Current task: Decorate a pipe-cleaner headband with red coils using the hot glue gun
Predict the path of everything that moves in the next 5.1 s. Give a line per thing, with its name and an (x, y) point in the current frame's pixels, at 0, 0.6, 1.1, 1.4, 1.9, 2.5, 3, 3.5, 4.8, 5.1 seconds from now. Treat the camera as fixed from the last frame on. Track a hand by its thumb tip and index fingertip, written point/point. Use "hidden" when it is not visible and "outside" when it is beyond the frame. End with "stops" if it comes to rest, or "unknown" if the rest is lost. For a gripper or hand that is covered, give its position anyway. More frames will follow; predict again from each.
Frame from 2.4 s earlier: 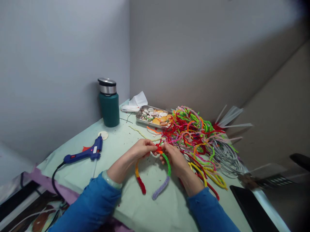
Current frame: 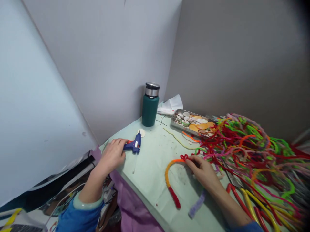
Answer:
multicolored pipe-cleaner headband: (178, 161) (180, 159) (179, 159) (164, 156) (154, 161) (157, 158) stops
red pipe-cleaner coil: (185, 157) (189, 156) (190, 155) (171, 151) (154, 150) (161, 146) (170, 162) (170, 164) stops
blue hot glue gun: (135, 145) (135, 141) (137, 146) (139, 151) (138, 148) (132, 139) (146, 148) (142, 150) (143, 151) (144, 152)
small white disc: (142, 133) (149, 128) (149, 139) (151, 143) stops
left hand: (123, 150)/(129, 142) (134, 147)/(134, 138) (132, 150)/(135, 145) (132, 153)/(138, 147) (132, 152)/(138, 147) (134, 148)/(132, 149) (149, 157)/(145, 158) (143, 161)/(143, 159) (144, 162)/(144, 159) (145, 163)/(144, 160)
right hand: (187, 160)/(187, 163) (190, 157)/(189, 158) (188, 157)/(190, 158) (174, 154)/(174, 155) (157, 153)/(154, 153) (165, 149)/(162, 152) (174, 162)/(173, 160) (177, 160)/(169, 148) (174, 156)/(171, 154) (175, 155)/(171, 144)

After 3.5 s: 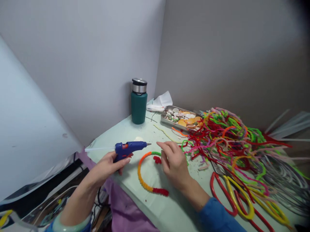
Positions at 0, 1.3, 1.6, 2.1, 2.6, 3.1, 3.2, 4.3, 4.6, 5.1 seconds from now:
multicolored pipe-cleaner headband: (147, 155) (147, 155) (147, 155) (147, 155) (147, 154) (154, 150) (155, 150) (160, 146) stops
blue hot glue gun: (129, 148) (131, 148) (132, 149) (132, 149) (130, 149) (131, 147) (132, 145) (138, 147) stops
left hand: (130, 159)/(131, 157) (132, 160)/(132, 157) (133, 160)/(133, 158) (133, 160)/(133, 157) (131, 159)/(131, 156) (132, 158)/(131, 163) (134, 157)/(132, 164) (143, 159)/(141, 161) (144, 159)/(140, 161) (142, 160)/(138, 163)
right hand: (164, 155)/(156, 143) (161, 151)/(158, 149) (162, 150)/(158, 140) (164, 155)/(156, 141) (158, 156)/(160, 152) (165, 152)/(161, 150) (164, 150)/(161, 152) (168, 146)/(165, 149) stops

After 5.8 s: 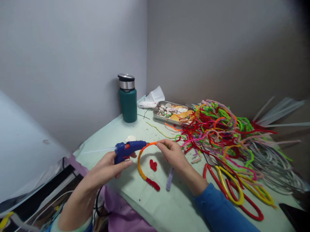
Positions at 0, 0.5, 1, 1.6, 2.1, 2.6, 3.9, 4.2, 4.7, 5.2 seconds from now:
left hand: (134, 160)/(134, 156) (133, 161)/(130, 163) (133, 162)/(126, 165) (134, 160)/(128, 164) (132, 159)/(132, 159) (133, 160)/(130, 162) (136, 159)/(136, 158) (137, 157)/(133, 161) (137, 157)/(136, 156) (136, 155)/(132, 159)

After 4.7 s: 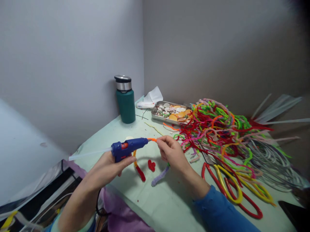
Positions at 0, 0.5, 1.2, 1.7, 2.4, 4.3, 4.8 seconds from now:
multicolored pipe-cleaner headband: (153, 139) (152, 139) (153, 140) (153, 140) (151, 139) (156, 138) (167, 139)
blue hot glue gun: (126, 146) (125, 146) (126, 147) (125, 148) (119, 147) (123, 148) (123, 148)
left hand: (134, 158)/(134, 157) (133, 156)/(130, 160) (135, 157)/(133, 159) (133, 158)/(131, 159) (121, 153)/(117, 150) (140, 172)/(144, 162) (167, 138)/(164, 144)
right hand: (157, 140)/(159, 143) (157, 141)/(158, 144) (156, 141)/(158, 144) (157, 140)/(158, 143) (158, 140)/(160, 144) (162, 138)/(165, 142) (169, 135)/(168, 141)

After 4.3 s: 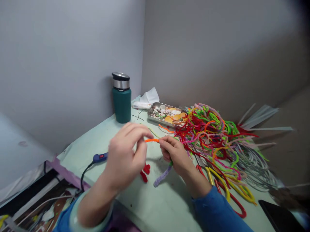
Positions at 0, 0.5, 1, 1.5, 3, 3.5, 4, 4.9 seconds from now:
multicolored pipe-cleaner headband: (153, 140) (163, 142) (160, 145) (160, 141) (163, 146) stops
red pipe-cleaner coil: (147, 169) (147, 169) (147, 169) (147, 169) (164, 142) (161, 144) stops
left hand: (136, 176)/(140, 165) (163, 140)/(160, 146) (162, 137)/(159, 148) (159, 138)/(157, 143) (164, 146)/(160, 147) (165, 148)/(163, 147) (165, 148)/(162, 146) (164, 144)/(161, 146)
right hand: (159, 141)/(161, 144) (166, 138)/(164, 143) (164, 142)/(165, 148) (162, 144)/(160, 150) (166, 141)/(165, 141) (164, 142)/(163, 142) (164, 142)/(164, 143) (164, 139)/(163, 143)

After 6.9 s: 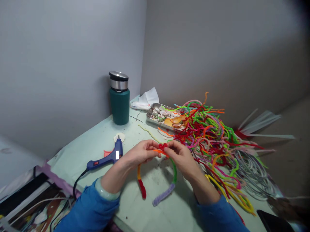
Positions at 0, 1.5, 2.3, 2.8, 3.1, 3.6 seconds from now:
left hand: (163, 154)/(161, 150) (161, 149)/(158, 149) (161, 152)/(157, 154) (162, 148)/(156, 154) (162, 147)/(155, 152) (162, 149)/(157, 153)

